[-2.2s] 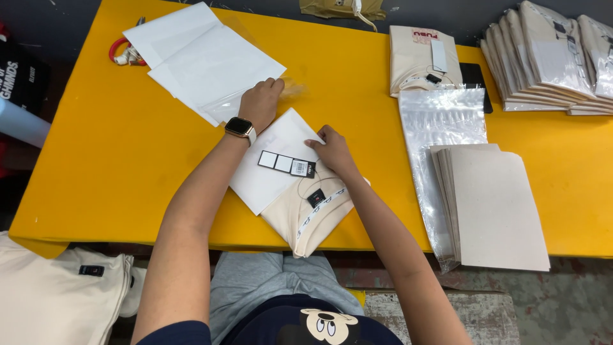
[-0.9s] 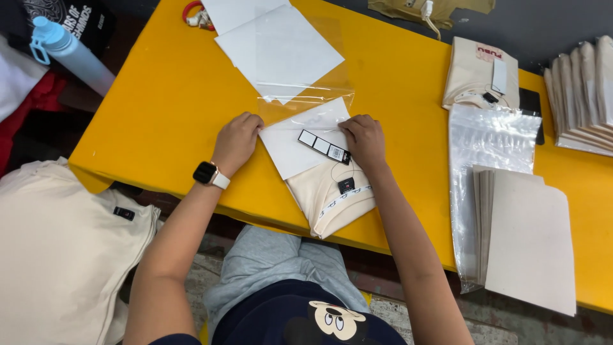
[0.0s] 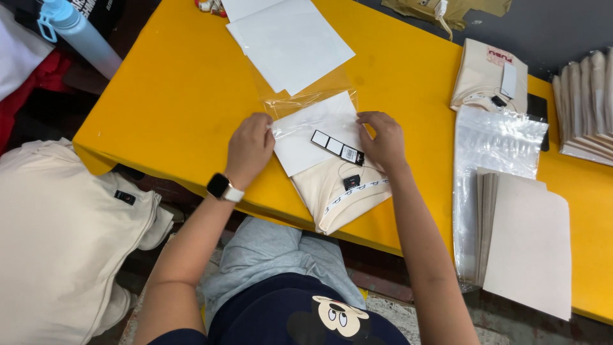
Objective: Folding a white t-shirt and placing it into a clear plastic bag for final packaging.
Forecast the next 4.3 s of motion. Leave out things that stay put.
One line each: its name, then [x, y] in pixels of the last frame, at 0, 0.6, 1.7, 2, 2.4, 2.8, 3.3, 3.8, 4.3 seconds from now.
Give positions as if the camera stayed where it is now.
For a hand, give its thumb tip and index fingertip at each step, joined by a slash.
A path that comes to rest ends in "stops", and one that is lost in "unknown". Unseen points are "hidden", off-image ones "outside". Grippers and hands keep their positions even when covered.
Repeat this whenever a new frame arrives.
folded cream t-shirt with tags and paper wrap: [330, 161] [323, 162] [348, 170] [362, 179] [361, 183] [368, 188] [362, 163] [350, 156] [347, 153]
clear plastic bag: [305, 81] [300, 71] [327, 95] [375, 112] [348, 127] [363, 140] [357, 147] [344, 145] [342, 142]
left hand: [270, 136]/[273, 125] [264, 116]/[267, 118] [294, 148]/[294, 143] [311, 133]/[312, 139] [318, 188]/[323, 190] [342, 205]/[354, 200] [346, 236]/[360, 228] [388, 230]/[412, 211] [372, 223]/[391, 211]
right hand: [361, 126]/[359, 124] [337, 131]/[347, 112] [375, 138]/[369, 127] [399, 168]/[396, 153] [409, 176]/[404, 166] [387, 258]/[405, 192] [395, 208]/[418, 191] [396, 246]/[393, 225] [411, 240]/[407, 223]

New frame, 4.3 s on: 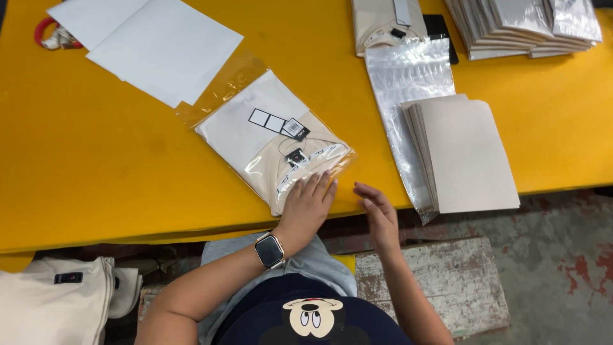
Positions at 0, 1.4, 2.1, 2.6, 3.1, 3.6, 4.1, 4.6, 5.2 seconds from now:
red-handled scissors: [57, 33] [57, 33] [57, 33] [62, 23] [184, 101] [332, 198] [322, 146] [332, 143] [235, 82]
left hand: [323, 200]/[336, 182] [301, 153]/[307, 141] [256, 110]/[264, 97] [67, 29]/[58, 32] [87, 55]/[80, 47] [311, 199]/[324, 194] [298, 152]/[302, 148] [313, 143]/[312, 143] [234, 91]/[223, 95]
right hand: [364, 201]/[355, 186] [350, 149]/[349, 147] [355, 141]/[352, 142] [352, 145]/[349, 144] [362, 129]/[358, 132] [351, 141]/[349, 141] [355, 137]/[353, 137] [355, 136]/[354, 138] [364, 139]/[363, 140]

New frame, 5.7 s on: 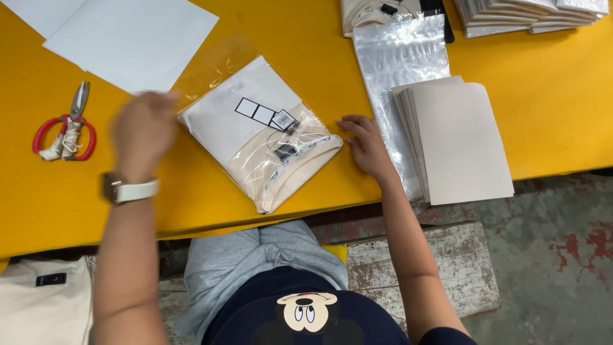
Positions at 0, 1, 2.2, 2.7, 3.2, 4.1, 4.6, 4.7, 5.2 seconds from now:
folded cream t-shirt with tags and paper wrap: [262, 132] [259, 133] [285, 136] [290, 128] [273, 120] [279, 111] [271, 112] [269, 114] [275, 122]
clear plastic bag: [252, 122] [253, 126] [282, 126] [290, 126] [274, 126] [292, 136] [296, 124] stops
left hand: [167, 105]/[174, 102] [330, 181]/[329, 178] [342, 195]/[345, 188] [336, 180]/[317, 183] [321, 211]/[328, 198] [333, 221]/[330, 225] [207, 94]/[186, 74] [200, 113]/[180, 90] [218, 156]/[204, 138]
right hand: [351, 138]/[339, 122] [332, 178]/[318, 174] [343, 181]/[334, 184] [313, 162]/[302, 165] [305, 155]/[295, 161] [306, 151]/[289, 148] [418, 157]/[389, 143] [432, 165]/[408, 149] [374, 156]/[371, 147]

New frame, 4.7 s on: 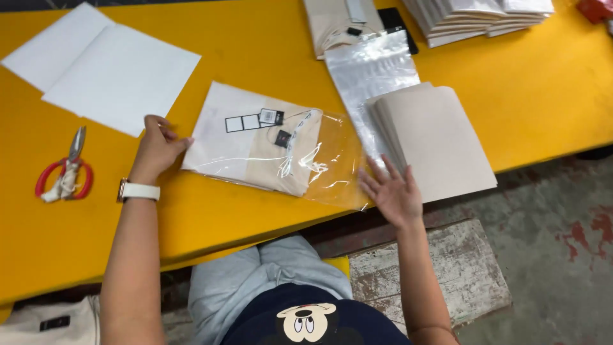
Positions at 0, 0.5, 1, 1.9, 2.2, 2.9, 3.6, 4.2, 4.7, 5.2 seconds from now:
folded cream t-shirt with tags and paper wrap: [253, 138] [257, 144] [285, 191] [288, 179] [276, 138] [257, 111] [265, 101] stops
clear plastic bag: [274, 145] [275, 146] [277, 173] [281, 165] [267, 117] [268, 137] [273, 128] stops
thin adhesive backing strip: hidden hidden hidden hidden hidden [287, 207] [287, 199] [304, 198] [306, 193] [400, 229]
left hand: [187, 144]/[166, 125] [206, 182]/[191, 166] [266, 174]/[256, 148] [232, 138]/[223, 138] [211, 92]/[209, 89] [212, 168]/[214, 159] [246, 154]/[237, 136] [261, 167]/[261, 138] [260, 170]/[261, 142] [259, 171]/[260, 141]
right hand: [408, 166]/[384, 154] [350, 163]/[347, 156] [297, 157]/[296, 132] [315, 115]/[316, 120] [325, 78]/[326, 78] [342, 147]/[333, 137] [312, 145]/[318, 134] [243, 225]/[241, 217] [243, 212]/[244, 208] [421, 274]/[422, 274]

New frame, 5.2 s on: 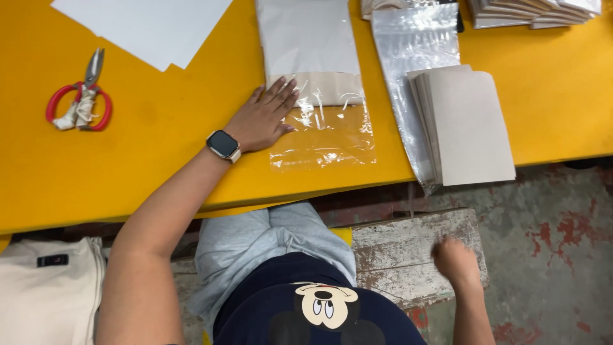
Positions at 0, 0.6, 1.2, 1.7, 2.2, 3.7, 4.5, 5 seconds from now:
folded cream t-shirt with tags and paper wrap: [309, 52] [316, 55] [324, 73] [320, 106] [319, 107] [310, 102] stops
clear plastic bag: [314, 82] [321, 87] [324, 106] [321, 127] [318, 107] [310, 102] stops
thin adhesive backing strip: [412, 206] [399, 181] [421, 198] hidden hidden hidden hidden hidden
left hand: [292, 127]/[297, 95] [289, 120]/[293, 91] [286, 177]/[293, 135] [290, 194]/[298, 172] [267, 133]/[272, 135] [261, 127]/[252, 119] [324, 131]/[314, 72] [326, 130]/[316, 75]
right hand: [430, 249]/[429, 249] [403, 143]/[393, 136] [369, 153]/[355, 138] [376, 178]/[362, 171] [376, 123]/[365, 132] [362, 114]/[356, 127] [351, 77]/[344, 58] [315, 85]/[310, 60]

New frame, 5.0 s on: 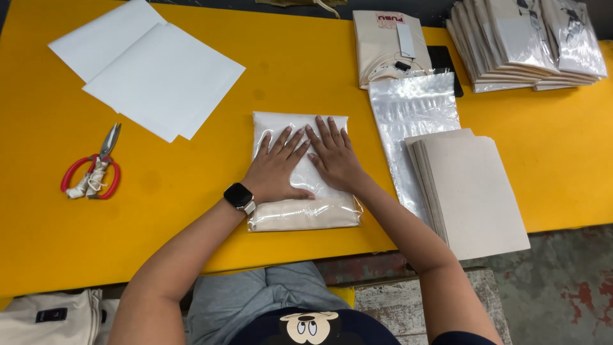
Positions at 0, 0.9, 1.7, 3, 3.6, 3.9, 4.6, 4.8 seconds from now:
folded cream t-shirt with tags and paper wrap: [303, 172] [299, 177] [299, 180] [296, 178] [299, 172] [303, 161] [266, 160] [275, 199]
clear plastic bag: [303, 172] [299, 177] [299, 180] [296, 178] [299, 172] [303, 161] [266, 160] [275, 199]
left hand: [316, 199]/[309, 145] [313, 203]/[309, 143] [292, 144]/[283, 121] [293, 176]/[277, 143] [290, 152]/[283, 129] [273, 128]/[252, 122] [236, 216]/[250, 208] [258, 225]/[260, 197]
right hand: [309, 154]/[305, 129] [338, 146]/[329, 130] [324, 138]/[317, 125] [336, 178]/[349, 155] [308, 151]/[312, 128] [338, 127]/[349, 128] outside/[377, 342] [411, 288]/[401, 270]

